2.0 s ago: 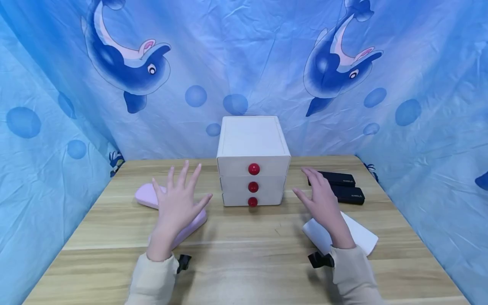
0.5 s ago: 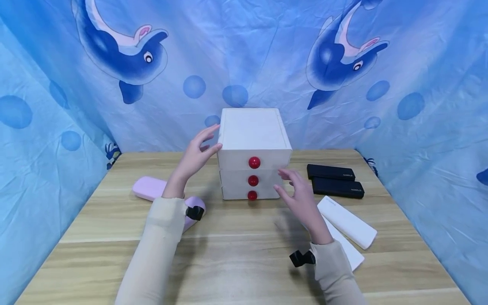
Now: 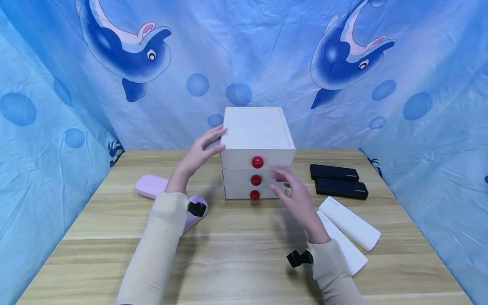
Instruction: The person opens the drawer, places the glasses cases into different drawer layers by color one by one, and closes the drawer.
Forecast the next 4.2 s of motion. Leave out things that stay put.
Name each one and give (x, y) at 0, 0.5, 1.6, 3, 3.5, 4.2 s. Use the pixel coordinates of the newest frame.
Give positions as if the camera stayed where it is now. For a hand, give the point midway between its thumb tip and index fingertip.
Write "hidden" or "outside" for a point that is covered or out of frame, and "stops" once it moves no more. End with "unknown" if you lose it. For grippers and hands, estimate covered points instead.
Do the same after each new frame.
left hand: (221, 136) (221, 136) (220, 146) (220, 153) stops
right hand: (267, 179) (261, 180) (255, 167) (257, 162) stops

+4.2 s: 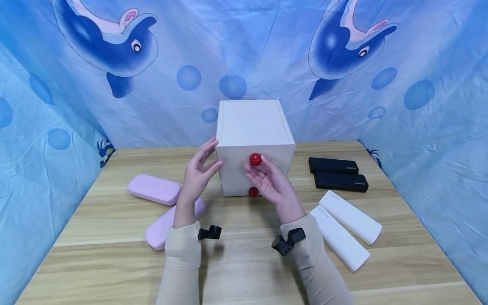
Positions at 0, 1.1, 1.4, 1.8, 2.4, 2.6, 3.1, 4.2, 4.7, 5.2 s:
white drawer with red knob: (255, 156) (256, 161) (257, 162) (257, 163) (258, 167) (259, 168) (259, 172) (261, 181) (261, 183) (259, 185)
right hand: (253, 157) (255, 167) (256, 169) (256, 171) (257, 181) (257, 184) (258, 192) (263, 212) (261, 218) (257, 223)

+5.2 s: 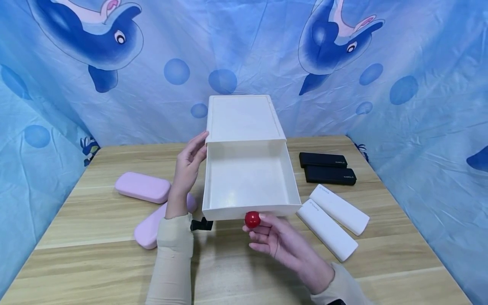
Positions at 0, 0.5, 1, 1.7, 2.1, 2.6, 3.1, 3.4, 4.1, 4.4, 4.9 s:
right hand: (249, 219) (251, 220) (255, 220) (271, 225) (283, 220) (309, 210) (336, 210) (336, 211) (329, 216) (329, 218) (322, 222)

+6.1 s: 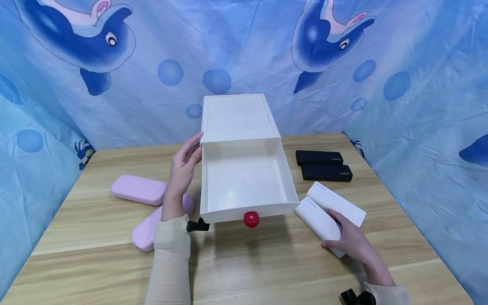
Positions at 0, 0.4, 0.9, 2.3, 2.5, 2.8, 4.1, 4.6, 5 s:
white glasses case: (323, 225) (325, 224) (335, 205) (314, 174) (306, 172) (291, 170) (249, 163) (241, 165) (241, 161)
right hand: (321, 228) (324, 226) (338, 210) (323, 177) (313, 175) (296, 172) (256, 162) (247, 164) (245, 160)

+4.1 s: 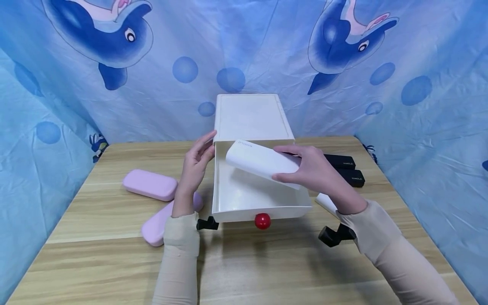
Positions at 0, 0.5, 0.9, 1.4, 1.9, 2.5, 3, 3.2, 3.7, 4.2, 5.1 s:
white glasses case: (265, 164) (256, 166) (256, 162) stops
white glasses case: (327, 202) (327, 202) (327, 202) (327, 202) (327, 202) (327, 202) (327, 202) (327, 202) (327, 202) (327, 202) (354, 210)
right hand: (271, 163) (261, 165) (258, 160) (259, 159) (261, 156) (275, 154) (295, 159) (300, 163) (321, 175) (344, 194) (360, 214)

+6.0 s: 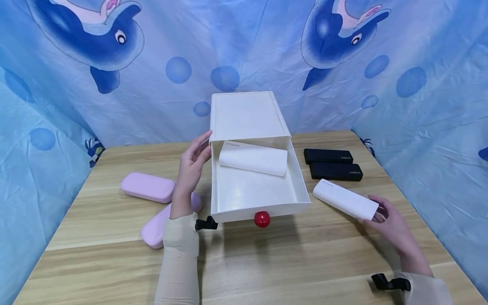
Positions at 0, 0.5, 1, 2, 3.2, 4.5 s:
white glasses case: (345, 200) (344, 196) (348, 193) (358, 182) hidden (259, 177)
right hand: (363, 208) (362, 203) (366, 201) (388, 194) (353, 183) (289, 173)

